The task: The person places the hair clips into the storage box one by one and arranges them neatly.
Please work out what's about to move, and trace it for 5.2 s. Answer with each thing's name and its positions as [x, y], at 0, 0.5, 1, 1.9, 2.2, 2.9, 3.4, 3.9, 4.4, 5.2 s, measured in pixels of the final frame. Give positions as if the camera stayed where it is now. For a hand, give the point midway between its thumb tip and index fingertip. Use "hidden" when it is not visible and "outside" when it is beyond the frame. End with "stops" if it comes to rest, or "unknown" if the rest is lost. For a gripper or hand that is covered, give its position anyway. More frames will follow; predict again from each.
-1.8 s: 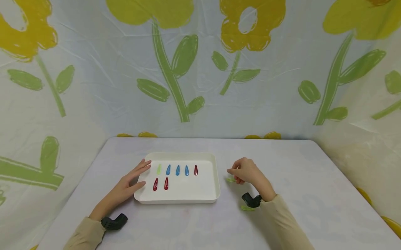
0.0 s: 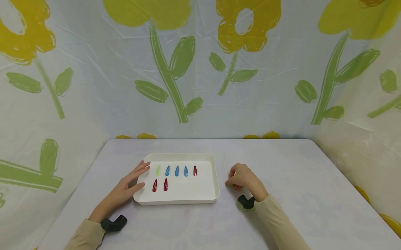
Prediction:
light green hair clip: hidden hidden [234, 187] [228, 184] [226, 183] [223, 181] [220, 179] [216, 179] [213, 179] [207, 173]
right hand: [230, 184] [232, 185] [232, 185] [229, 182] [227, 181] [224, 179] [220, 177] [216, 178] [213, 177] [207, 172]

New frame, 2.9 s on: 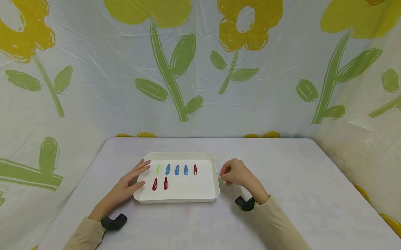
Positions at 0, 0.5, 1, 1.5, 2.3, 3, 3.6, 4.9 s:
light green hair clip: [223, 180] [220, 179] [216, 179] [213, 178] [207, 172] [201, 168] [193, 165] [180, 164]
right hand: [224, 178] [220, 177] [217, 177] [213, 176] [207, 171] [200, 166] [192, 163] [179, 160]

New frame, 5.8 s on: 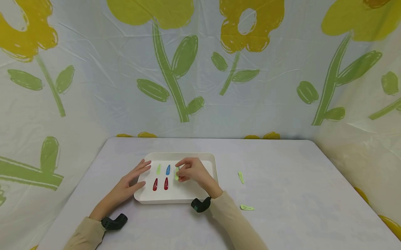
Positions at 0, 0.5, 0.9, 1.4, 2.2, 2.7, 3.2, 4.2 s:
light green hair clip: [177, 174] [177, 181] stops
right hand: [177, 172] [177, 180] [178, 182] [178, 183] [178, 183] [178, 183] [178, 182] [179, 178]

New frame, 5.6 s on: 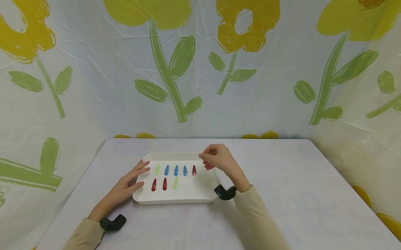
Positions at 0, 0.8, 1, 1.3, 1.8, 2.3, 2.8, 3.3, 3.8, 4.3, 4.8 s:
light green hair clip: [245, 207] [245, 207] [245, 207] [245, 207] [245, 207] [242, 205] [242, 202] [244, 198] [241, 199] [235, 193] [231, 190]
right hand: [202, 158] [231, 165] [235, 175] [240, 190] [246, 206] [245, 207] [244, 206] [242, 206] [240, 199] [235, 193] [231, 188]

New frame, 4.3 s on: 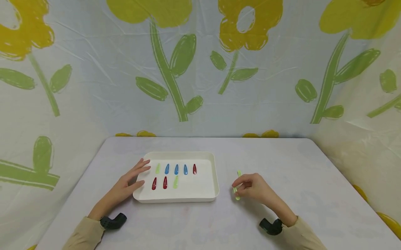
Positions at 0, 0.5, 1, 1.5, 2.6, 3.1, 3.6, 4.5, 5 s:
light green hair clip: [236, 193] [232, 190] [227, 182] [224, 171] [206, 154] [195, 152] [188, 152] [185, 171] [184, 180]
right hand: [236, 193] [232, 188] [227, 181] [223, 169] [207, 153] [195, 150] [189, 151] [186, 170] [184, 181]

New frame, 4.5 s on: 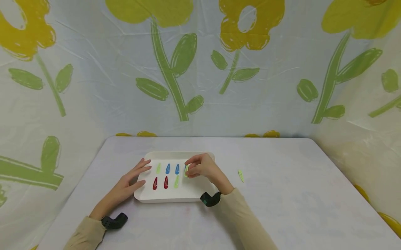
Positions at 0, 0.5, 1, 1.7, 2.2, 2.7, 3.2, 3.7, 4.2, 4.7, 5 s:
light green hair clip: [186, 171] [185, 180] stops
right hand: [187, 170] [185, 181] [186, 184] [188, 185] [187, 183] [188, 180] [197, 169] [220, 160] [238, 164] [239, 173] [239, 174]

